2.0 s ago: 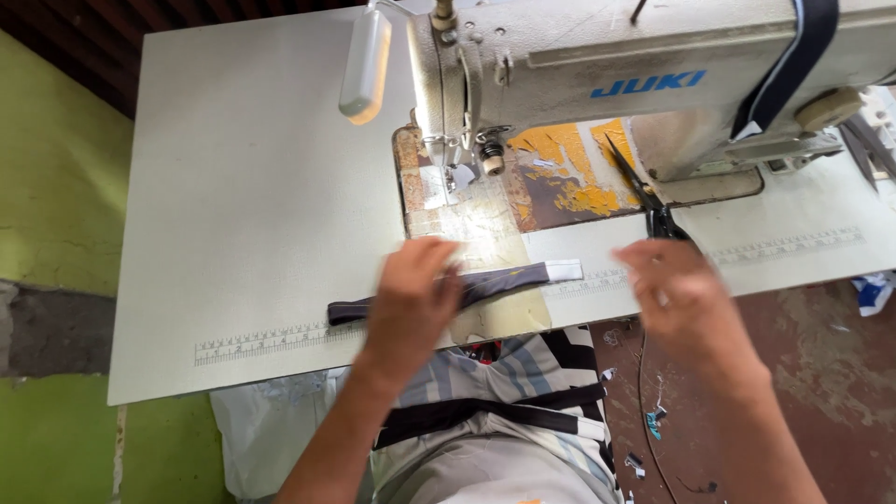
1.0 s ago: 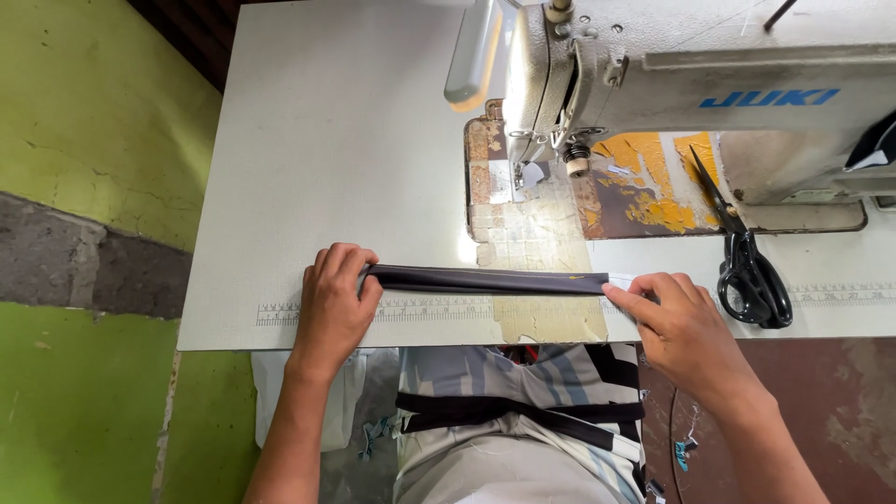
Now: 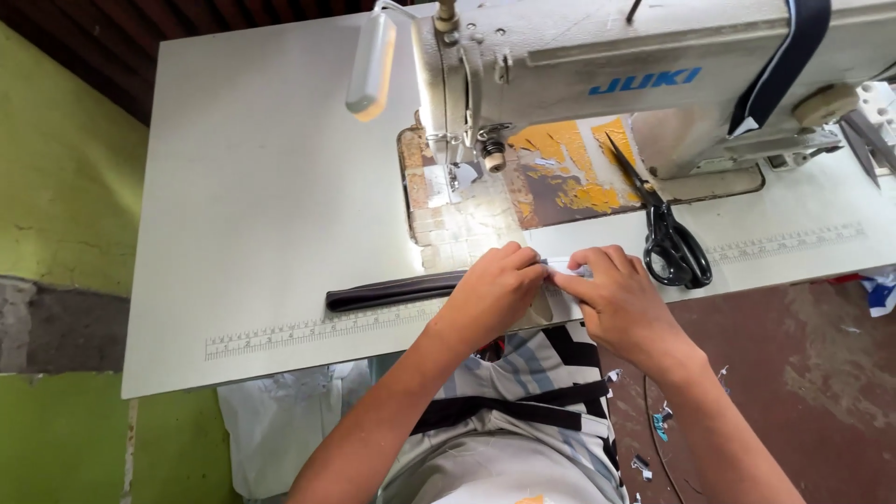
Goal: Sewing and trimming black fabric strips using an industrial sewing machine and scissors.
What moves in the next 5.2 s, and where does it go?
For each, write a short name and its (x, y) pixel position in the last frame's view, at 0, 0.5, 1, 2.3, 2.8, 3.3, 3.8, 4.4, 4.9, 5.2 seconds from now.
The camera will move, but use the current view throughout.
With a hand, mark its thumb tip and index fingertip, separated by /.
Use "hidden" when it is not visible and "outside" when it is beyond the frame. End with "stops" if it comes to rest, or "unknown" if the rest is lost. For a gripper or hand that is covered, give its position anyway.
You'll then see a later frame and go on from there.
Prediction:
black fabric strip with white ends: (448, 284) (448, 283) (446, 282) (450, 282) (449, 282) (448, 282) (440, 287) (443, 289) (461, 298) (483, 334)
large black-handled scissors: (658, 214) (655, 213) (624, 378) (588, 373) (580, 366) (582, 368) (653, 257) (661, 201) stops
small white fabric piece: hidden hidden hidden hidden hidden hidden (574, 271) (595, 291) hidden hidden
left hand: (536, 285)/(539, 280) (535, 277)/(535, 283) (534, 276)/(528, 288) (526, 280)/(519, 293) (526, 281)/(521, 292) (526, 280)/(520, 293) (533, 275)/(529, 279) (533, 284)/(531, 279) (554, 313)/(554, 305) (495, 345)/(484, 348)
right hand: (588, 290)/(555, 283) (664, 262)/(682, 226) (653, 421)/(633, 361) (605, 417)/(589, 357) (591, 420)/(580, 350) (585, 407)/(582, 351) (673, 295)/(665, 247) (614, 294)/(601, 292) (573, 312)/(570, 309) (589, 323)/(587, 320)

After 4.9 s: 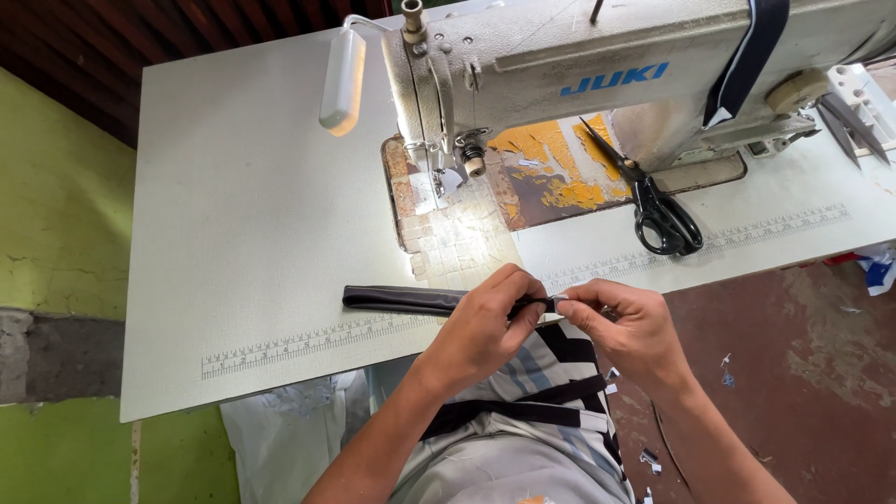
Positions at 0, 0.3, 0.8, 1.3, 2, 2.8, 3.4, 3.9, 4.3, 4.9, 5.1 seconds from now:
black fabric strip with white ends: (448, 300) (472, 333) (422, 345) (423, 396) (338, 370) (334, 355) (352, 353) (343, 351) (340, 350) (347, 339) (351, 337)
left hand: (541, 309)/(541, 301) (483, 344)/(474, 348) (260, 411)/(271, 397) (412, 449)/(431, 373) (219, 417)/(223, 405) (217, 384)/(201, 369) (214, 377)/(187, 381) (232, 362)/(198, 349) (431, 325)/(429, 326) (442, 320)/(441, 315) (447, 318)/(446, 303)
right hand: (560, 307)/(558, 305) (576, 317)/(574, 314) (520, 315)/(523, 313) (446, 415)/(449, 411) (460, 329)/(463, 340) (457, 328)/(476, 319) (472, 322)/(495, 307) (456, 329)/(469, 307) (455, 327)/(467, 297) (458, 324)/(458, 324) (463, 320)/(463, 320)

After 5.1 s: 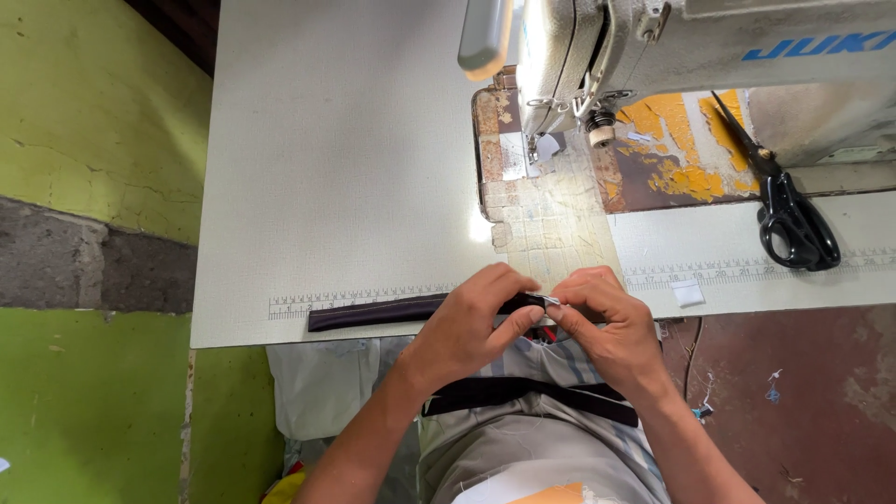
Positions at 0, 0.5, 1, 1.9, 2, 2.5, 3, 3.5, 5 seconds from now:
black fabric strip with white ends: (427, 307) (427, 313) (424, 309) (436, 244) (436, 236) (384, 256) (388, 253) (386, 252) (392, 246)
left hand: (538, 306)/(536, 288) (536, 296)/(535, 293) (532, 284)/(528, 284) (515, 185)/(515, 191) (514, 184)/(519, 180) (516, 201)/(533, 195) (519, 191)/(533, 182) (517, 189)/(531, 178) (517, 200)/(529, 174)
right hand: (548, 308)/(548, 307) (561, 298)/(563, 301) (565, 283)/(568, 291) (558, 176)/(566, 181) (557, 170)/(560, 175) (553, 167)/(562, 166) (542, 159)/(550, 157) (532, 158)/(569, 142) (613, 162)/(632, 147)

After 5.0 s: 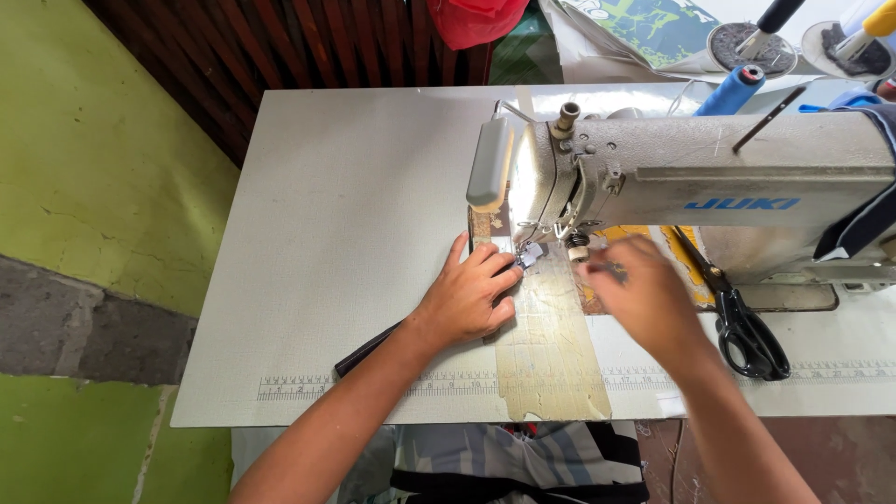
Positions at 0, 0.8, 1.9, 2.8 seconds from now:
left hand: (506, 299)/(517, 276) (505, 295)/(519, 274) (502, 294)/(519, 274) (497, 278)/(514, 264)
right hand: (589, 273)/(605, 261) (817, 308)/(803, 301) (815, 318)/(823, 299) (813, 313)/(812, 300)

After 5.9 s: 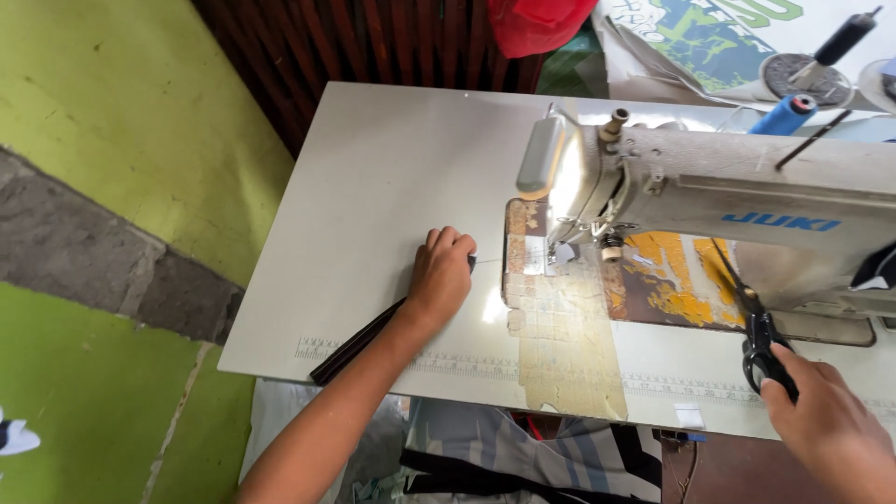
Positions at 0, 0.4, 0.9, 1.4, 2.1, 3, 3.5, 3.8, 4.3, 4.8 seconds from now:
large black-handled scissors: (757, 325) (729, 347) (517, 357) (517, 356) (573, 429) (548, 445) (549, 446) (597, 466) (830, 439) (757, 333)
small white fabric piece: (689, 416) (689, 416) (689, 416) (689, 416) (689, 416) (689, 416) (689, 416) (689, 416) (707, 412) hidden
left hand: (452, 259)/(470, 259) (472, 275)/(471, 270) (474, 277)/(471, 273) (477, 279)/(472, 274) (463, 381)/(473, 367) (451, 407)/(474, 374) (453, 406)/(476, 373) (462, 398)/(480, 365) (721, 464)/(691, 401) (458, 348)/(475, 336)
right hand: (771, 380)/(788, 346) (749, 365)/(733, 334) (534, 369)/(519, 343) (524, 373)/(517, 341) (611, 463)/(567, 408) (576, 490)/(545, 437) (569, 497)/(545, 437) outside/(597, 445) (857, 484)/(822, 419) (760, 373)/(773, 340)

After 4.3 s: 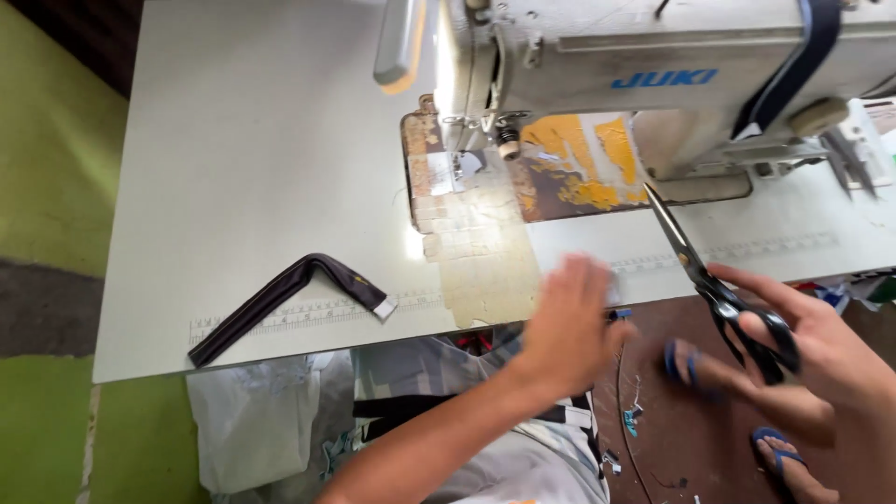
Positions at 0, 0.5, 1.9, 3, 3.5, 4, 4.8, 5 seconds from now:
black fabric strip with white ends: (298, 274) (277, 281) (485, 375) (465, 368) (453, 380) (318, 258) (370, 245) (373, 244)
large black-handled scissors: (711, 287) (649, 205) (648, 194) stops
left hand: (628, 334)/(597, 285) (362, 291)/(378, 274) (480, 372)/(487, 348) (483, 363)/(480, 361) (454, 343)/(456, 348) (265, 203)/(268, 200) (451, 296)/(460, 270) (457, 298)/(463, 271)
right hand: (735, 320)/(706, 271) (656, 244)/(665, 210) (511, 374)/(513, 385) (503, 362)/(502, 366) (464, 348)/(459, 345) (304, 204)/(291, 194) (505, 249)/(472, 254) (513, 260)/(473, 260)

